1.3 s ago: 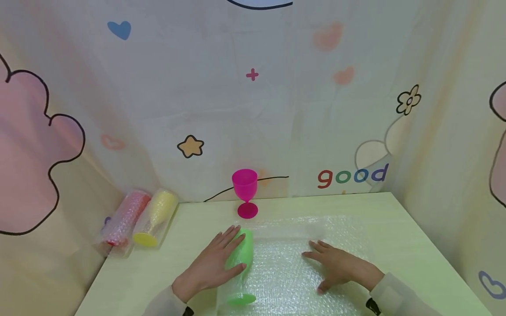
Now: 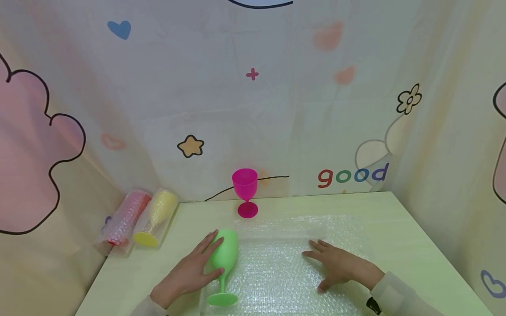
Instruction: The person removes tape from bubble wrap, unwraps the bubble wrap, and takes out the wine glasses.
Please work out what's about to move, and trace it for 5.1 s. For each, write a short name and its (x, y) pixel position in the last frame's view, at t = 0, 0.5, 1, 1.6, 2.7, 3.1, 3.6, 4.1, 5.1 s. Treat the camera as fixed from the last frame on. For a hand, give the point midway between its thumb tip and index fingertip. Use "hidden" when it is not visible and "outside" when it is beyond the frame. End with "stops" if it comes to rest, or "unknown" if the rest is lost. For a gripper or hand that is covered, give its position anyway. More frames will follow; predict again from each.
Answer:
green plastic wine glass: (225, 262) (224, 262) (224, 262) (223, 263) (215, 251) (208, 243) (199, 231) (198, 212) (202, 181)
left hand: (229, 247) (227, 251) (227, 274) (226, 282) (222, 269) (219, 264) (212, 253) (213, 231) (219, 197)

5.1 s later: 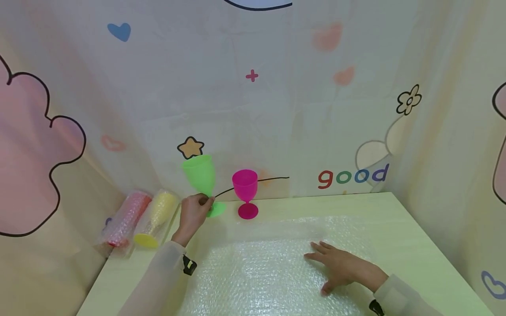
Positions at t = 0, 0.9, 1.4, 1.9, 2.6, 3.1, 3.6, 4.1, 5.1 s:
green plastic wine glass: (202, 182) (213, 188) (218, 191) stops
left hand: (220, 198) (226, 201) (229, 204) (230, 204) (219, 206) (194, 205) (169, 203) (168, 205) (174, 208)

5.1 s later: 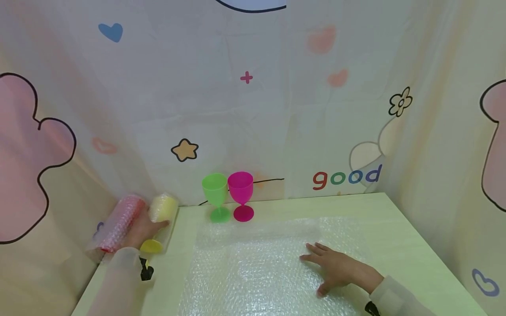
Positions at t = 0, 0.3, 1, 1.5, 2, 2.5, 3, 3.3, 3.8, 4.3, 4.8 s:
yellow plastic wine glass: (160, 219) (159, 218) (156, 214) (176, 215) (200, 221) (228, 237) (243, 252) (247, 259) (255, 264) (264, 266) (268, 266)
clear bubble wrap sheet: (160, 223) (159, 221) (157, 217) (177, 219) (200, 225) (228, 242) (243, 257) (248, 265) (256, 270) (264, 273) (269, 272)
left hand: (168, 211) (165, 209) (162, 206) (181, 205) (203, 210) (229, 225) (242, 237) (245, 243) (250, 245) (258, 248) (264, 252)

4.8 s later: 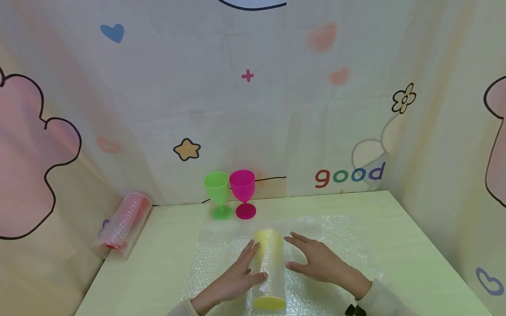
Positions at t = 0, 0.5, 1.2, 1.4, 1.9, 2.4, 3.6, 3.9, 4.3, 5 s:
clear bubble wrap sheet: (270, 269) (275, 269) (277, 269) (278, 269) (279, 271) (281, 271) (281, 272) (282, 272) (284, 273) (286, 270)
piece of clear tape: hidden hidden hidden hidden (288, 249) (286, 245) (290, 243) (292, 241) (289, 242) (306, 244)
left hand: (265, 250) (271, 250) (273, 253) (273, 253) (274, 256) (280, 253) (272, 253) (270, 252) (282, 253) (278, 255)
right hand: (286, 245) (279, 242) (286, 242) (286, 240) (285, 241) (282, 239) (287, 237) (288, 235) (286, 236) (301, 238)

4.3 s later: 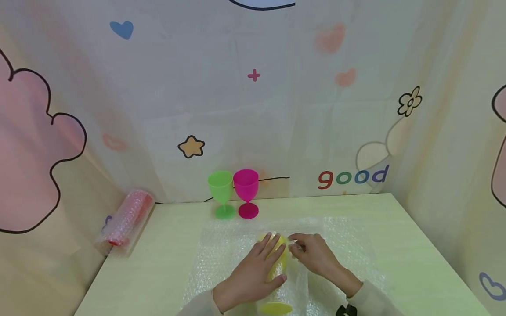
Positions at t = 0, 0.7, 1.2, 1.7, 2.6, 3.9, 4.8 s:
piece of clear tape: (292, 242) (308, 244) hidden hidden hidden hidden hidden
right hand: (289, 237) (304, 239) (296, 234) (295, 235) (306, 239) (296, 228) (292, 248)

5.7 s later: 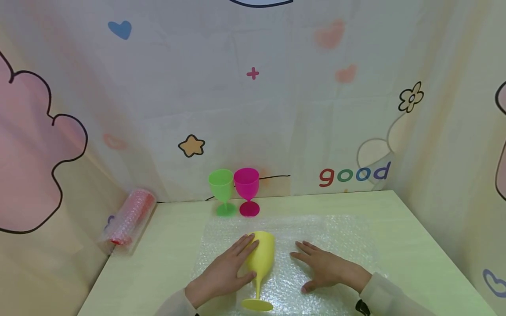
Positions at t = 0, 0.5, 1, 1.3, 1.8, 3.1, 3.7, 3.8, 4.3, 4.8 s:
yellow plastic wine glass: (261, 264) (254, 263) (249, 263) (249, 263) (249, 263) (265, 264) (265, 265) (265, 265) (263, 260) (231, 228)
left hand: (259, 250) (243, 253) (236, 262) (236, 261) (235, 262) (263, 277) (270, 286) (269, 286) (265, 284) (241, 253)

